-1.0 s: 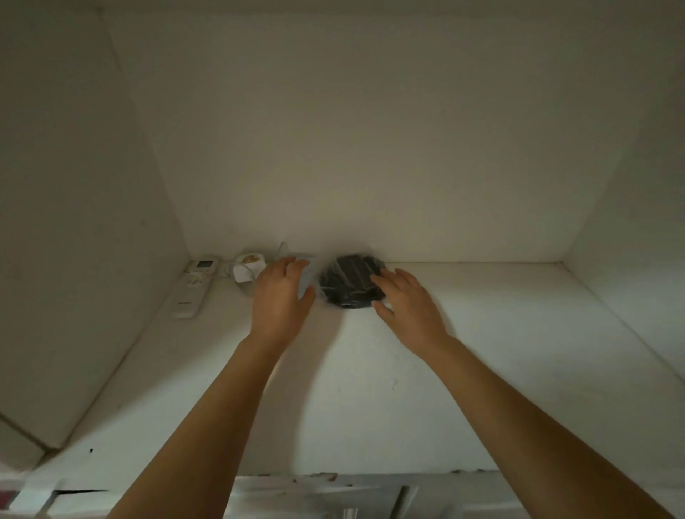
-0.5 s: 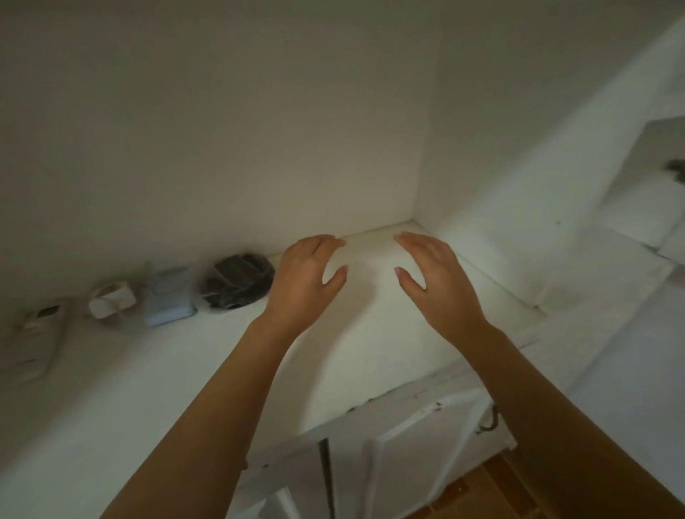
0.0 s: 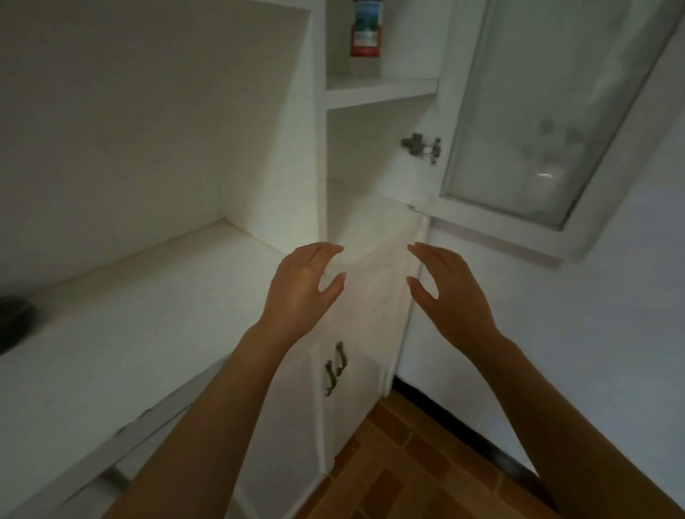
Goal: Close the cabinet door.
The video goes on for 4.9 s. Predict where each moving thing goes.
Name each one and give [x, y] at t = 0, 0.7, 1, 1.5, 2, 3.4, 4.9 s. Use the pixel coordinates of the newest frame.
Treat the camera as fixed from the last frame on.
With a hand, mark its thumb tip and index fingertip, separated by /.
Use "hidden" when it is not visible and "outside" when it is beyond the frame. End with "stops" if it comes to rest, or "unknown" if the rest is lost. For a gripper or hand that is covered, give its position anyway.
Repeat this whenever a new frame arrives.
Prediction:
white cabinet door with glass panel: [551, 112] [551, 112] [551, 112] [551, 112] [568, 95] [575, 119] [410, 89]
left hand: [343, 273]/[340, 247] [529, 275]/[526, 246] [535, 261]/[528, 231] [535, 208]/[536, 171] [537, 203]/[538, 164] [555, 267]/[530, 222] [356, 239]/[294, 198]
right hand: [409, 277]/[411, 246] [656, 313]/[670, 279] [656, 284]/[671, 254] [632, 206]/[658, 183] [634, 187]/[641, 162] [608, 201]/[597, 172] [373, 205]/[377, 151]

